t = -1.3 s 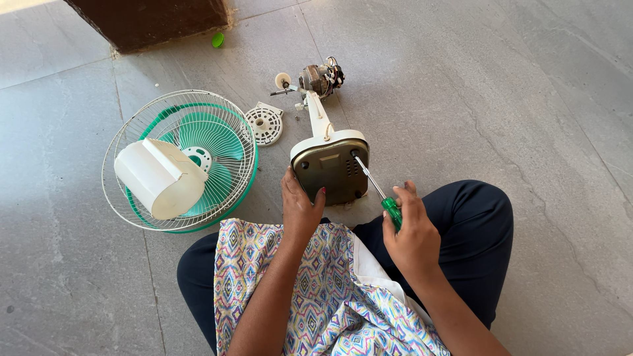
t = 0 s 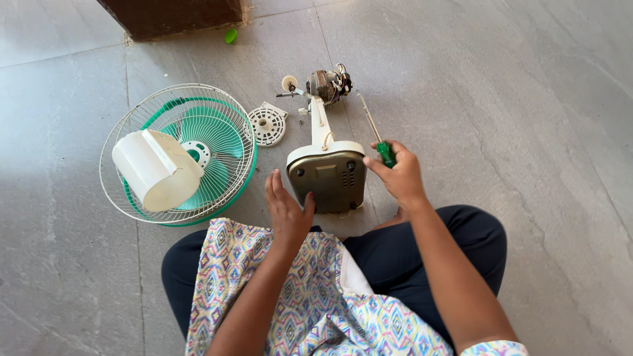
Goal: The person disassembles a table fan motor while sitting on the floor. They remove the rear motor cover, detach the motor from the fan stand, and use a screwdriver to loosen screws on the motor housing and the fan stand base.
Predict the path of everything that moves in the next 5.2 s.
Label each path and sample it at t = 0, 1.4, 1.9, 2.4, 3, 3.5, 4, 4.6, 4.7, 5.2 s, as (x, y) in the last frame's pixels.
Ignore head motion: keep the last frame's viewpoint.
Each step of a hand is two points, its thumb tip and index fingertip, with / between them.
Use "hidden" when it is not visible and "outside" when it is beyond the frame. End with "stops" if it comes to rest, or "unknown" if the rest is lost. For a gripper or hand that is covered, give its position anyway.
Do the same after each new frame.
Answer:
green-handled screwdriver: (380, 141) (397, 142) (396, 146) (393, 147) (394, 146) (425, 135) (452, 128) (360, 200) (350, 215) (319, 227)
small black rubber foot: (351, 164) hidden (362, 163) (360, 165) (383, 179) (400, 189) (404, 180) (404, 180) hidden hidden
left hand: (309, 193)/(280, 170) (359, 173)/(362, 157) (364, 172)/(355, 162) (367, 168)/(352, 169) (366, 170)/(357, 164) (403, 195)/(397, 186) (404, 182)/(395, 168) (369, 210)/(369, 206) (354, 226)/(355, 223) (319, 238)/(329, 234)
right hand: (366, 160)/(373, 149) (391, 153)/(385, 151) (391, 155)/(385, 153) (389, 156)/(383, 154) (390, 157)/(385, 154) (420, 146)/(415, 142) (447, 138)/(441, 134) (373, 192)/(368, 183) (371, 188)/(374, 175) (361, 170)/(382, 146)

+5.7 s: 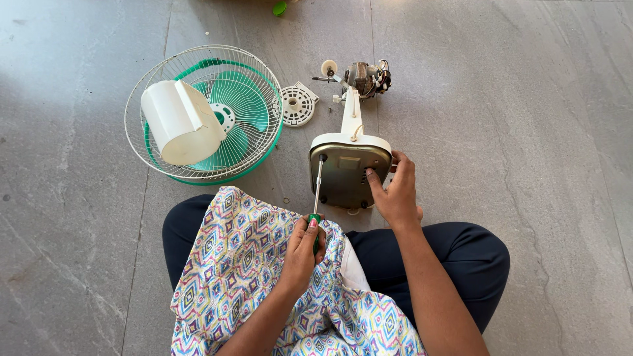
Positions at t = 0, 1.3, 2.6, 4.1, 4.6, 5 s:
left hand: (313, 221)/(324, 219) (312, 218)/(326, 217) (310, 214)/(322, 211) (318, 214)/(325, 210) (309, 211)/(315, 213) (323, 217)/(309, 208)

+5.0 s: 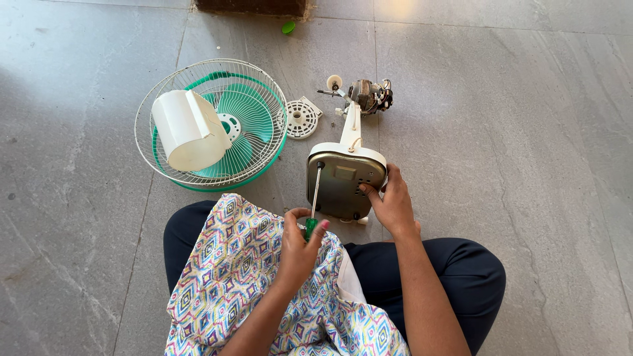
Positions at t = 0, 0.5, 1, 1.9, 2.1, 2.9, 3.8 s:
left hand: (321, 223)/(309, 214) (314, 221)/(311, 216) (300, 214)/(310, 212) (315, 220)/(312, 210) (311, 219)/(312, 210) (306, 211)/(309, 209) (316, 216)/(311, 210)

